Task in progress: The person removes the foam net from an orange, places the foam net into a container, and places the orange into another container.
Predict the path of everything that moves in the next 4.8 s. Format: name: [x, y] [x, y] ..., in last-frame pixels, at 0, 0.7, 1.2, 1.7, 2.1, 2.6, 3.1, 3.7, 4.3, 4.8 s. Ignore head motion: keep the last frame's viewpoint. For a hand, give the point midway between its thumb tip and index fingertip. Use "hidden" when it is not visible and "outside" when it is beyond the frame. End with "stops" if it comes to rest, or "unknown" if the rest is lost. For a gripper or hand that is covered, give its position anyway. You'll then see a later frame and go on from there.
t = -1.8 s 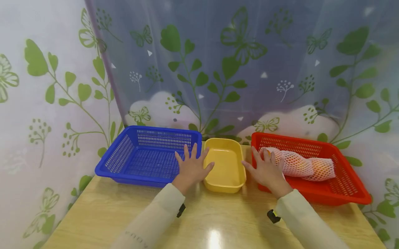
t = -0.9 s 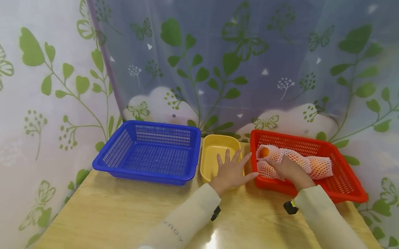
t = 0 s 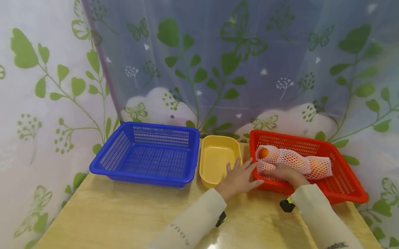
orange: [269, 171] [271, 164] [268, 160] [253, 166] [238, 176] [223, 198] [217, 210] stops
white foam net: [267, 170] [270, 163] [267, 159] [252, 166] [238, 177] [222, 199] [217, 212] stops
left hand: [257, 170] [257, 169] [252, 153] [243, 155] [230, 166] [218, 188] [216, 199] [215, 199] stops
right hand: [264, 167] [269, 157] [265, 151] [251, 159] [237, 171] [222, 194] [217, 204] [218, 196] stops

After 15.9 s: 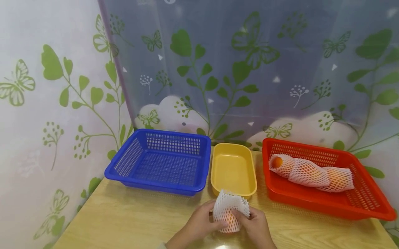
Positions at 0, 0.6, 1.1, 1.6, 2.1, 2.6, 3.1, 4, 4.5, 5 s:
white foam net: [230, 210] [228, 210] [227, 209] [229, 206] [230, 204] [230, 202] [230, 200] [235, 195] [235, 175] [227, 161]
right hand: [231, 205] [228, 204] [227, 207] [228, 206] [229, 201] [231, 200] [229, 204] [233, 197] [234, 180] [230, 167]

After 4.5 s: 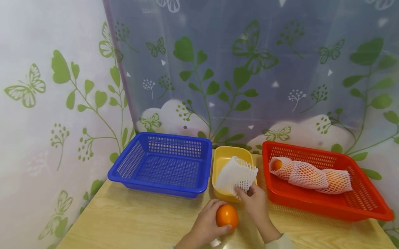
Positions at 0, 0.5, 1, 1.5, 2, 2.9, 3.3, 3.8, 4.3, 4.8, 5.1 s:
orange: [226, 218] [226, 218] [226, 218] [226, 219] [227, 219] [226, 220] [223, 218] [204, 193] [179, 171] [163, 164] [153, 163]
white foam net: [236, 176] [228, 163] [226, 158] [227, 165] [226, 167] [230, 164] stops
left hand: [228, 211] [228, 211] [228, 212] [228, 212] [228, 212] [228, 213] [223, 211] [203, 185] [181, 165] [168, 160] [157, 158]
right hand: [235, 181] [231, 169] [232, 162] [233, 166] [232, 163] [209, 161] [205, 165] [206, 165] unknown

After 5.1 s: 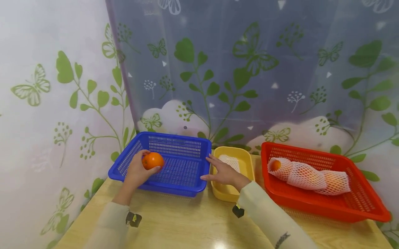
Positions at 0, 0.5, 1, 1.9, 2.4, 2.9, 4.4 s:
orange: [153, 163] [143, 163] [141, 170] [141, 172] stops
left hand: [158, 158] [149, 158] [147, 164] [148, 167] [148, 159] [151, 153] [242, 166]

